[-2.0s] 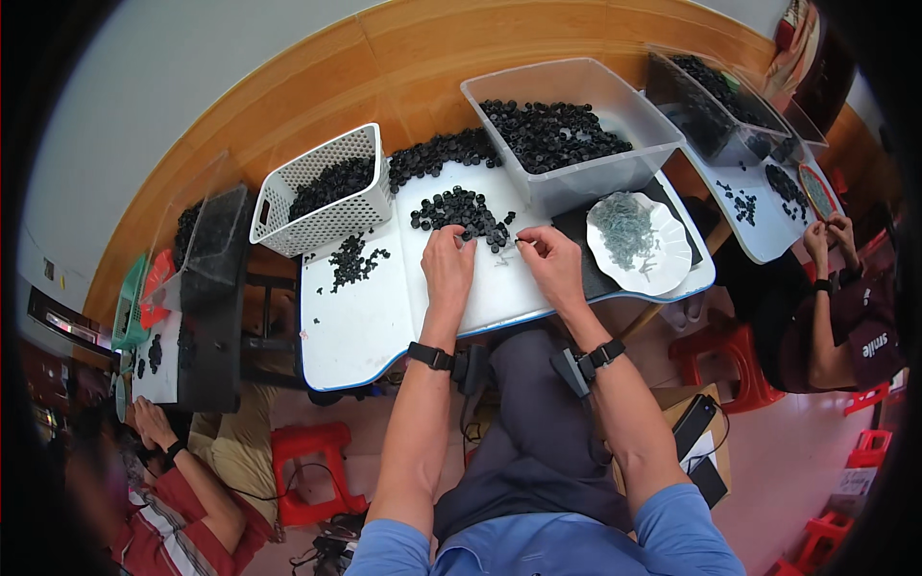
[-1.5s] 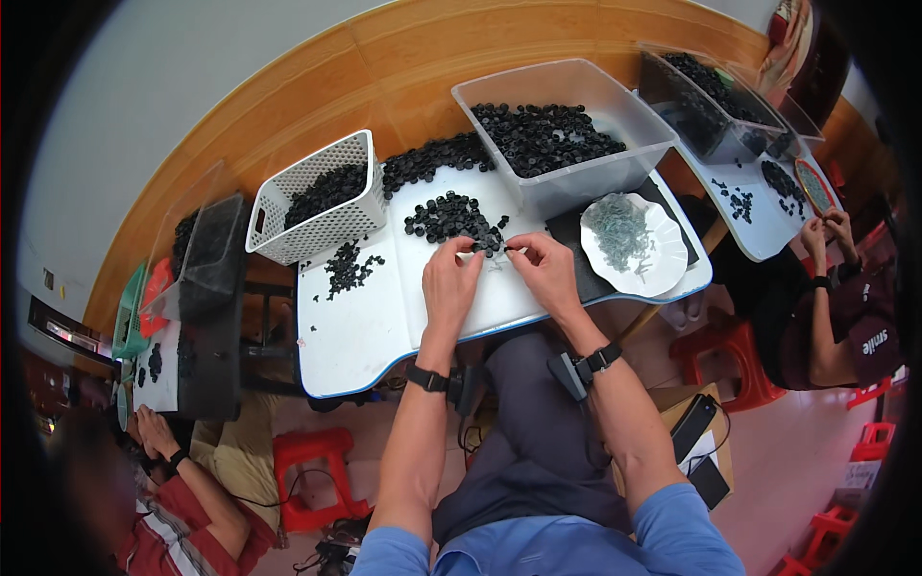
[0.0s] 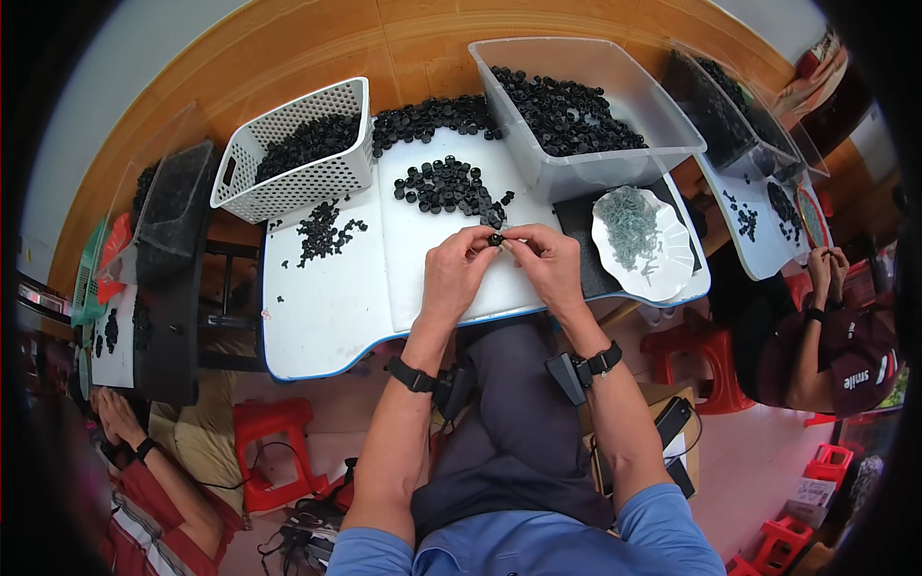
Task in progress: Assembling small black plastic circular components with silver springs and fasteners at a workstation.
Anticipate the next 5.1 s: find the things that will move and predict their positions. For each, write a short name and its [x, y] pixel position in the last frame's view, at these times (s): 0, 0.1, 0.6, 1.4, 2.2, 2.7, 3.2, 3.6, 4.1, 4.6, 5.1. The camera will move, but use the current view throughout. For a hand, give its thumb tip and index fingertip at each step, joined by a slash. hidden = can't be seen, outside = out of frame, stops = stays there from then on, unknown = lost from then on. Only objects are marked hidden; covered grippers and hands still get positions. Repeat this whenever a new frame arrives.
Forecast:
left hand: [492, 249]/[488, 231] [492, 249]/[488, 230] [492, 250]/[487, 235] [491, 252]/[488, 234] [468, 233]/[467, 223] [458, 222]/[454, 212] [464, 224]/[460, 215] [469, 230]/[463, 218] [346, 135]/[317, 101] [434, 219]/[428, 207] [449, 226]/[438, 207]
right hand: [509, 245]/[506, 234] [508, 244]/[506, 232] [507, 245]/[504, 237] [502, 251]/[498, 242] [519, 233]/[518, 226] [507, 243]/[506, 239] [511, 239]/[505, 232] [527, 229]/[522, 220] [515, 225]/[515, 219] stops

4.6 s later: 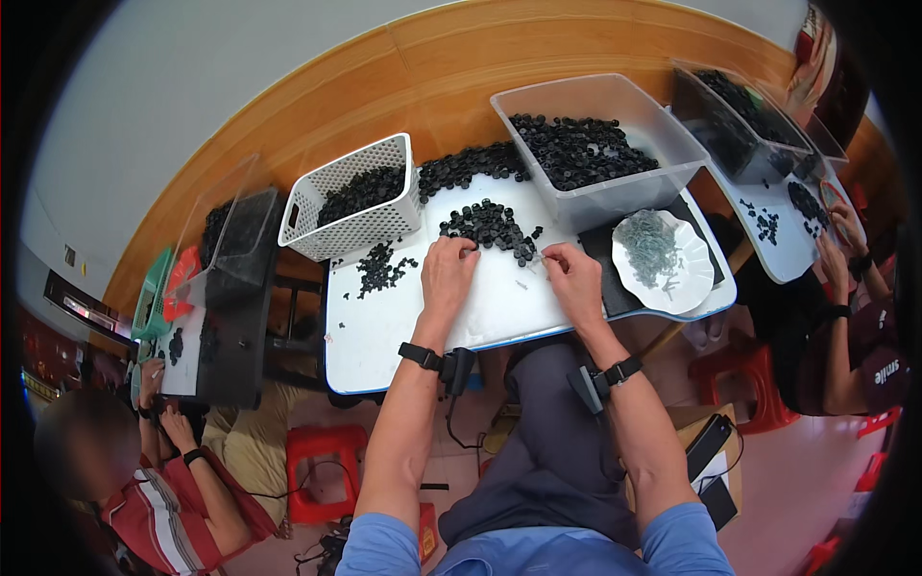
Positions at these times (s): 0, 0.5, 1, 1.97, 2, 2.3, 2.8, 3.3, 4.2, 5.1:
small black plastic circular component: hidden [485, 252] [495, 267] [532, 265] [532, 266] [527, 265] [527, 267] [528, 267] hidden hidden
left hand: [475, 255]/[470, 245] [489, 261]/[478, 244] [513, 269]/[503, 257] [533, 273]/[529, 258] [533, 272]/[529, 257] [530, 270]/[527, 255] [533, 271]/[527, 257] [533, 271]/[527, 258] [534, 270]/[529, 257] [519, 265]/[515, 249]

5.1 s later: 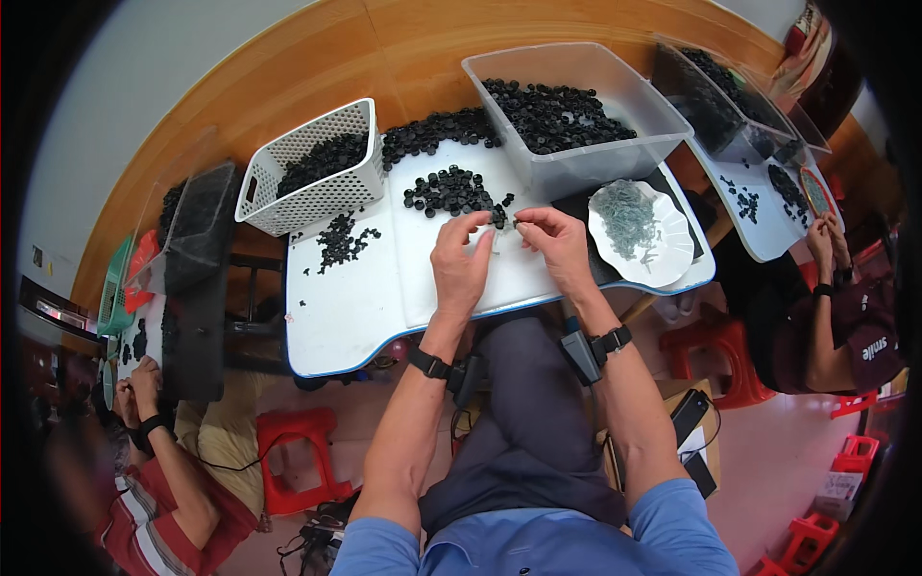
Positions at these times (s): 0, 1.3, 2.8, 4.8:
small black plastic circular component: hidden [482, 234] [486, 237] [461, 226]
left hand: [489, 234]/[485, 218] [483, 241]/[474, 228] [488, 245]/[480, 231] [469, 229]/[464, 220]
right hand: [519, 227]/[515, 219] [492, 236]/[490, 223] [498, 237]/[493, 229] [510, 237]/[502, 230]

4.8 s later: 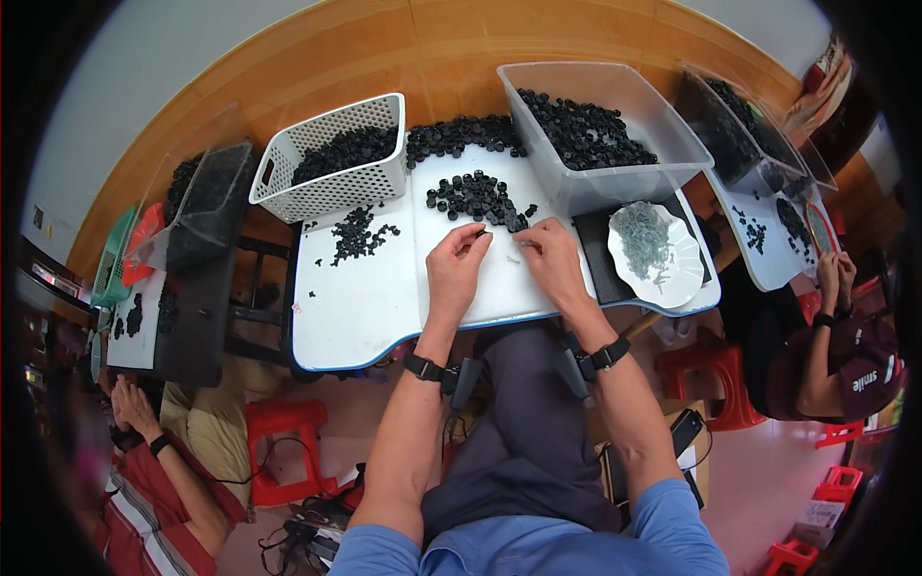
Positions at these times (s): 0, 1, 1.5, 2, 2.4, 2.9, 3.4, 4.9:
small black plastic circular component: hidden hidden hidden hidden [465, 243] [483, 235] [494, 248] [500, 247]
left hand: [488, 236]/[483, 226] [409, 170]/[409, 167] [447, 224]/[439, 207] [458, 216]/[459, 201] [463, 250]/[460, 235] [485, 243]/[482, 233] [494, 253]/[492, 240] [498, 252]/[495, 238]
right hand: [526, 247]/[519, 239] [531, 241]/[525, 232] [534, 231]/[530, 224] [534, 234]/[531, 226] [532, 235]/[527, 226] [531, 232]/[531, 224] [512, 249]/[510, 243] [510, 250]/[506, 241]

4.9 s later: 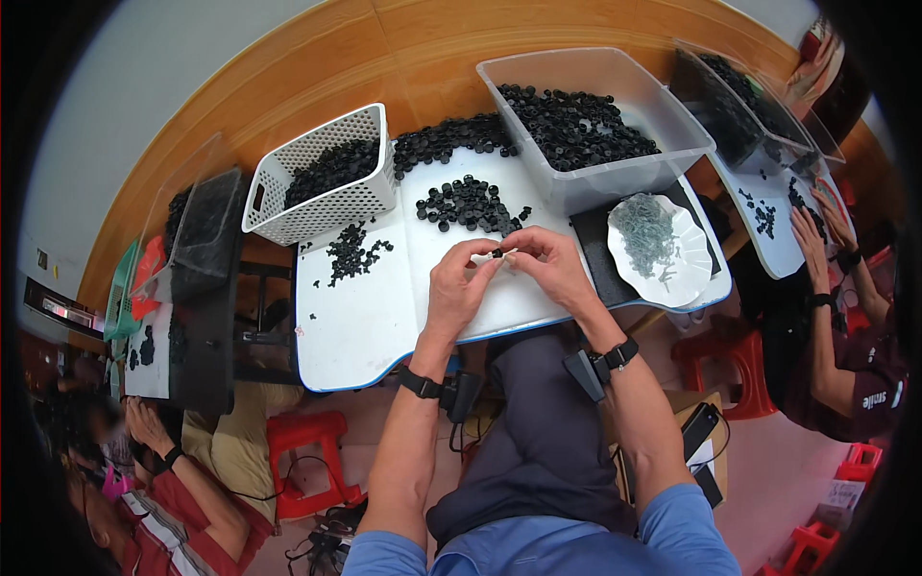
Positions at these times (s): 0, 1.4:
small black plastic circular component: [497, 253] [456, 248]
left hand: [495, 259]/[492, 245] [459, 255]/[447, 243]

